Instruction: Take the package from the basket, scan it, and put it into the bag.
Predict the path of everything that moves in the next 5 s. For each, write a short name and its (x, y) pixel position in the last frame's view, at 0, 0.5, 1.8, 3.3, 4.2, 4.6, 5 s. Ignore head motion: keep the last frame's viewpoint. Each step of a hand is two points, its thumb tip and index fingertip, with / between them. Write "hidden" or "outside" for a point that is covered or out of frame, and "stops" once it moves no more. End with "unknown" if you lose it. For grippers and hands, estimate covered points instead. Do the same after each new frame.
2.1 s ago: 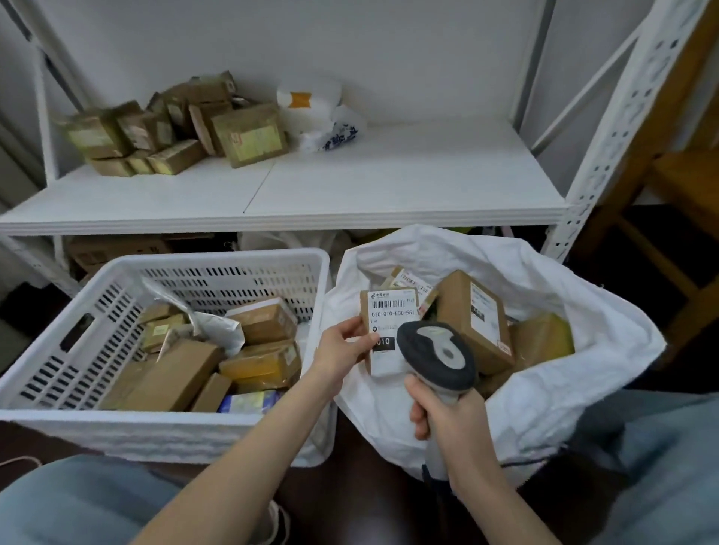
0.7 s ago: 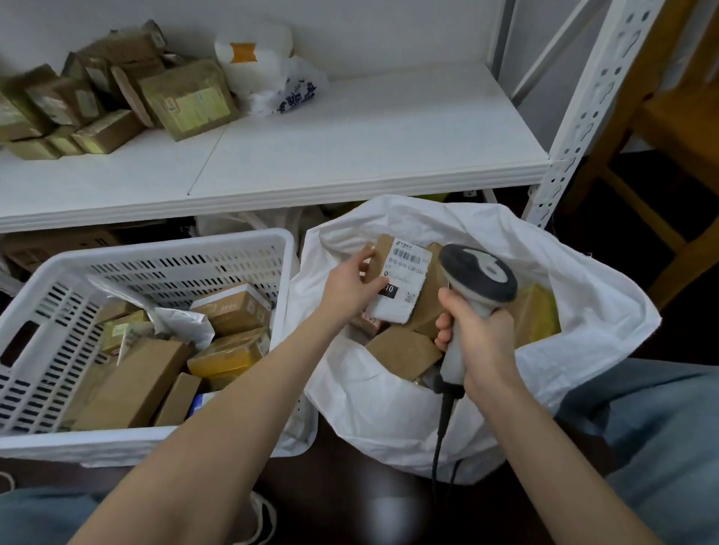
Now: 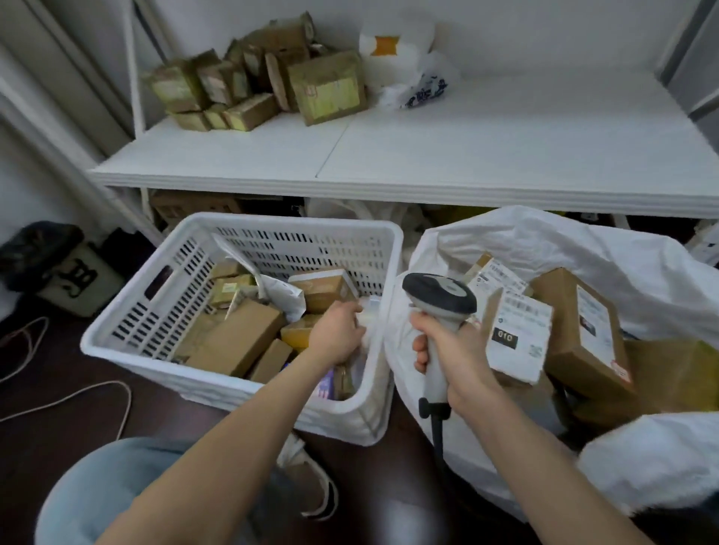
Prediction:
handheld barcode scanner: (438, 320) (368, 300) (548, 335) (617, 426) outside outside (712, 365)
box wrapped in yellow tape: (299, 333) (309, 331) (433, 293) (508, 309) (566, 322) (565, 369) (566, 371)
left hand: (364, 323)/(361, 307) (351, 349)/(355, 316) (393, 235)/(375, 232) (488, 316)/(477, 284) (571, 326)/(539, 276) (586, 365)/(555, 317) (598, 365)/(581, 319)
right hand: (408, 316)/(411, 323) (347, 296)/(347, 303) (500, 324)/(513, 317) (560, 409)/(561, 450) (686, 350)/(679, 370) (677, 342)/(678, 364) (661, 336)/(665, 359)

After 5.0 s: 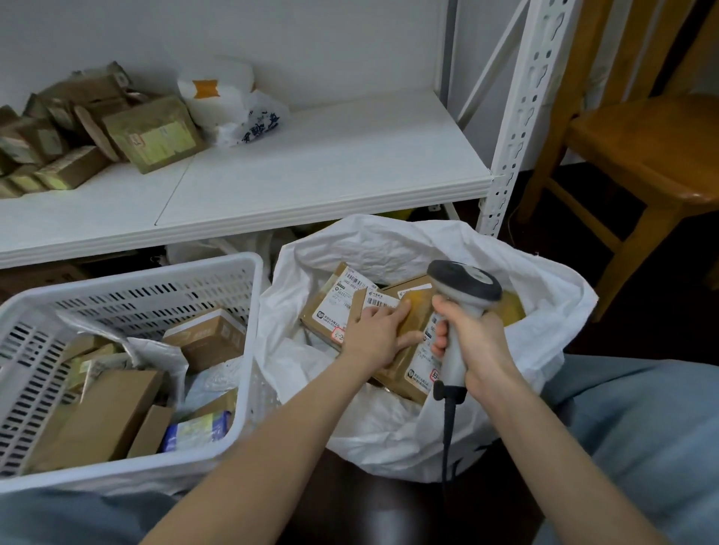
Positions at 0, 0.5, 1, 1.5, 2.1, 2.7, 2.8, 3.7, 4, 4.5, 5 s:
handheld barcode scanner: (461, 309) (395, 314) (196, 348) (168, 365) (226, 312) (350, 321) (368, 327) (369, 389) (368, 391) (409, 339) (444, 300)
box wrapped in yellow tape: (418, 343) (448, 339) stops
flat brown box with white label and pink sticker: (103, 416) (103, 416) (103, 416) (112, 415) (123, 320) (264, 311) (282, 311) (337, 307) (338, 306) (357, 286) (394, 254)
left hand: (422, 331)/(408, 297) (322, 315)/(320, 296) (177, 389)/(166, 373) (118, 415)/(97, 423) (86, 349)/(74, 318) (228, 334)/(242, 340) (251, 338)/(258, 338) (314, 341)/(313, 325) (316, 340)/(315, 324) (334, 282)/(333, 292) (374, 228)/(376, 227)
right hand: (430, 298)/(434, 314) (363, 306)/(368, 318) (168, 345)/(172, 350) (146, 367)/(147, 371) (195, 300)/(203, 309) (306, 333)/(323, 321) (332, 332)/(346, 325) (337, 397)/(347, 433) (335, 399)/(344, 432) (373, 338)/(374, 354) (411, 294)/(414, 306)

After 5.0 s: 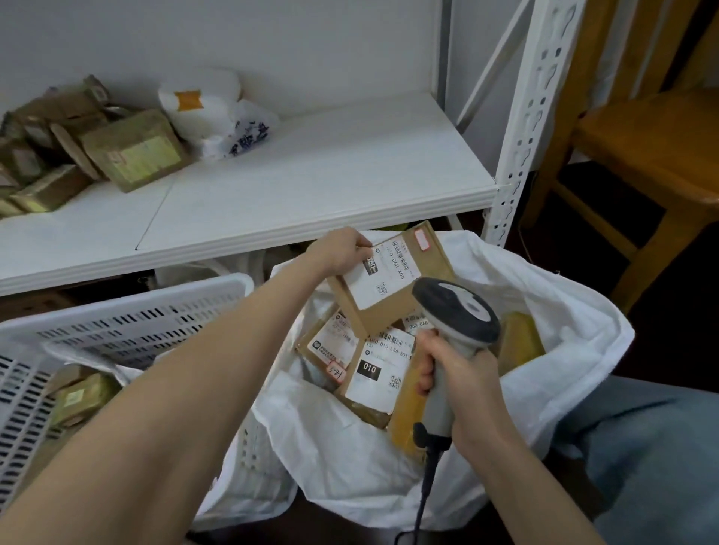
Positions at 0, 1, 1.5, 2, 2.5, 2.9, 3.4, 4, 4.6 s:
handheld barcode scanner: (452, 340) (458, 340) (435, 351) (278, 376) (169, 405) (178, 401) (257, 363) (395, 383) (359, 466)
flat brown box with white label and pink sticker: (393, 275) (398, 289) (446, 301) stops
flat brown box with white label and red-edged sticker: (135, 471) (135, 471) (135, 471) (135, 471) (133, 492) (104, 473) (136, 327) (297, 373) (325, 354)
left hand: (370, 249)/(372, 246) (376, 306)/(399, 290) (353, 351)/(361, 309) (233, 382)/(226, 354) (163, 455)/(144, 438) (120, 425)/(111, 430) (66, 355)/(65, 355) (269, 393)/(278, 379) (304, 389)/(301, 372)
right hand: (414, 333)/(417, 348) (420, 337)/(430, 356) (401, 349)/(407, 363) (248, 379)/(248, 386) (142, 413)/(146, 418) (153, 410)/(156, 415) (217, 367)/(228, 361) (354, 387)/(361, 383) (322, 472)/(333, 523)

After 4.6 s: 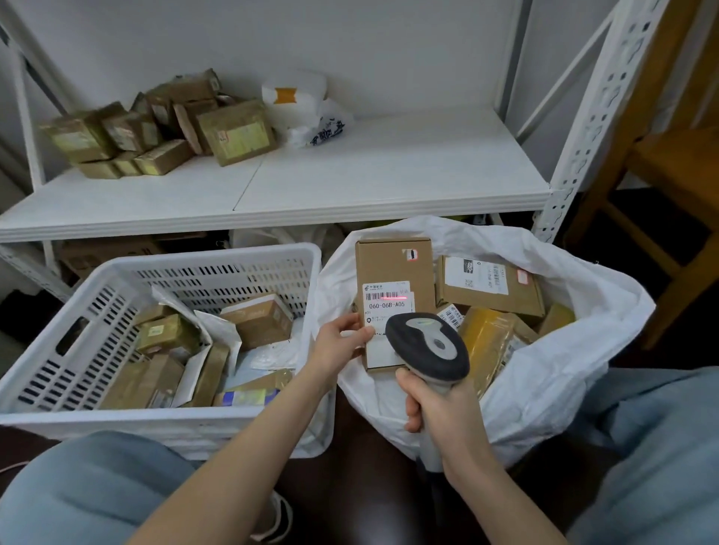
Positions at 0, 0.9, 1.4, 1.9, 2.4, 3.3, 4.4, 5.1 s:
handheld barcode scanner: (428, 366) (432, 368) (434, 367) (433, 373) (454, 335) (285, 307) (302, 301) (441, 295)
flat brown box with white label and red-edged sticker: (395, 298) (399, 298) (398, 300) (397, 301) (390, 296) (431, 281) stops
blue and yellow-green box: (247, 398) (247, 398) (247, 398) (247, 398) (247, 398) (247, 398) (239, 316) (381, 269)
left hand: (371, 328)/(367, 317) (376, 327)/(370, 318) (374, 327)/(370, 320) (374, 327)/(370, 319) (364, 290)/(365, 298) (248, 346)/(241, 336) (238, 300)/(239, 307) (355, 281)/(354, 266)
right hand: (397, 370)/(406, 399) (399, 375)/(408, 400) (400, 370)/(405, 394) (399, 379)/(406, 402) (421, 334)/(421, 346) (264, 312)/(264, 315) (279, 304)/(280, 307) (399, 307)/(405, 290)

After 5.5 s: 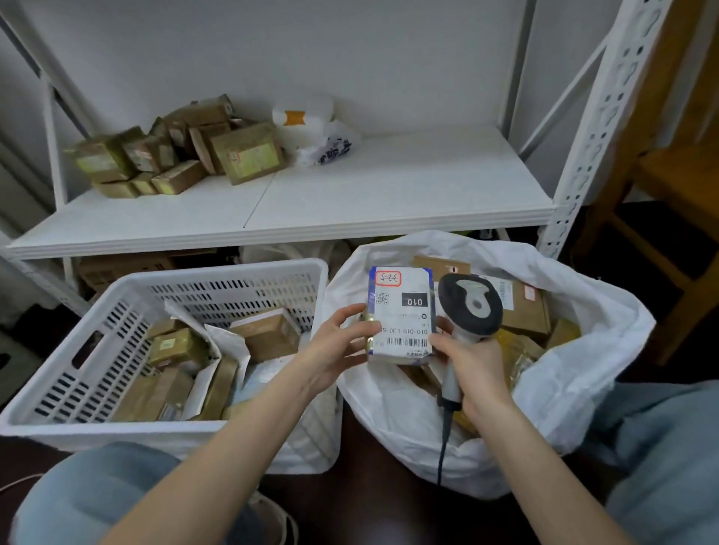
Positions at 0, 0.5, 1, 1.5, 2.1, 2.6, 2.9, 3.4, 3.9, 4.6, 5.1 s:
handheld barcode scanner: (466, 326) (454, 392) (463, 397) (470, 393) (576, 319) (485, 317) (333, 331) (285, 328) (298, 324) (306, 321) (368, 304)
blue and yellow-green box: (400, 314) (400, 291) (400, 289) (404, 281) (517, 296) (525, 313) stops
long brown box with glossy tape: (256, 399) (256, 399) (256, 399) (256, 399) (256, 399) (256, 399) (256, 399) (263, 412) (259, 412) (264, 377) (253, 274)
left hand: (381, 330)/(373, 309) (389, 315)/(370, 290) (386, 313)/(368, 285) (389, 303)/(374, 277) (505, 319)/(518, 281) (396, 303)/(404, 284) (267, 356)/(266, 339) (285, 411)/(283, 374) (290, 408)/(291, 375) (259, 378)/(268, 356) (238, 300)/(243, 272)
right hand: (430, 338)/(436, 321) (422, 399)/(425, 416) (431, 407)/(442, 432) (436, 399)/(445, 426) (538, 311)/(538, 317) (452, 318)/(455, 322) (309, 336)/(311, 340) (267, 334)/(266, 335) (279, 329)/(280, 329) (287, 324)/(289, 324) (339, 291)/(341, 302)

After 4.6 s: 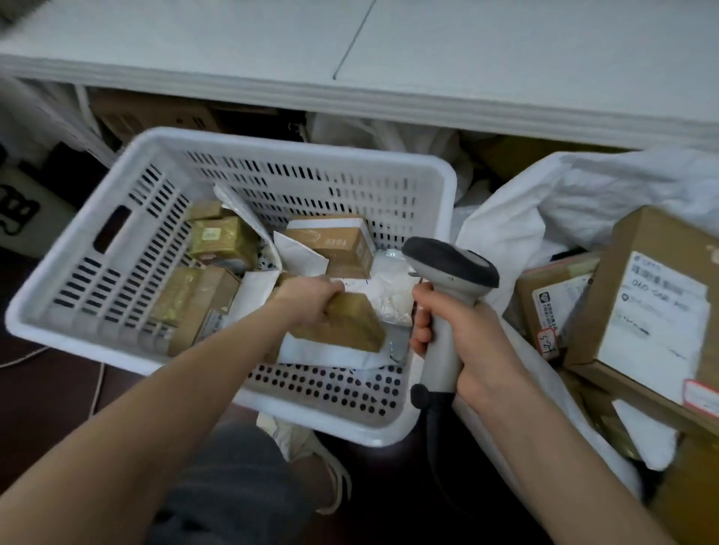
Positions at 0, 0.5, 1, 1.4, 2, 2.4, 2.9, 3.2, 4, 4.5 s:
handheld barcode scanner: (448, 298) outside outside outside outside outside outside outside outside (629, 377)
long brown box with glossy tape: (334, 318) (451, 239) outside (688, 238) (683, 235) (685, 231) (672, 223) (663, 220) (674, 273) (677, 306)
left hand: (327, 317)/(340, 288) (374, 290)/(421, 239) (628, 420)/(602, 386) (625, 356)/(597, 307) (622, 337)/(608, 290) (638, 338)/(613, 291) (632, 335)/(610, 289) (625, 330)/(601, 287) (681, 303)/(661, 299) (420, 288)/(424, 286)
right hand: (409, 291)/(416, 296) (677, 345)/(627, 347) outside outside outside outside outside outside outside (560, 362)/(570, 379)

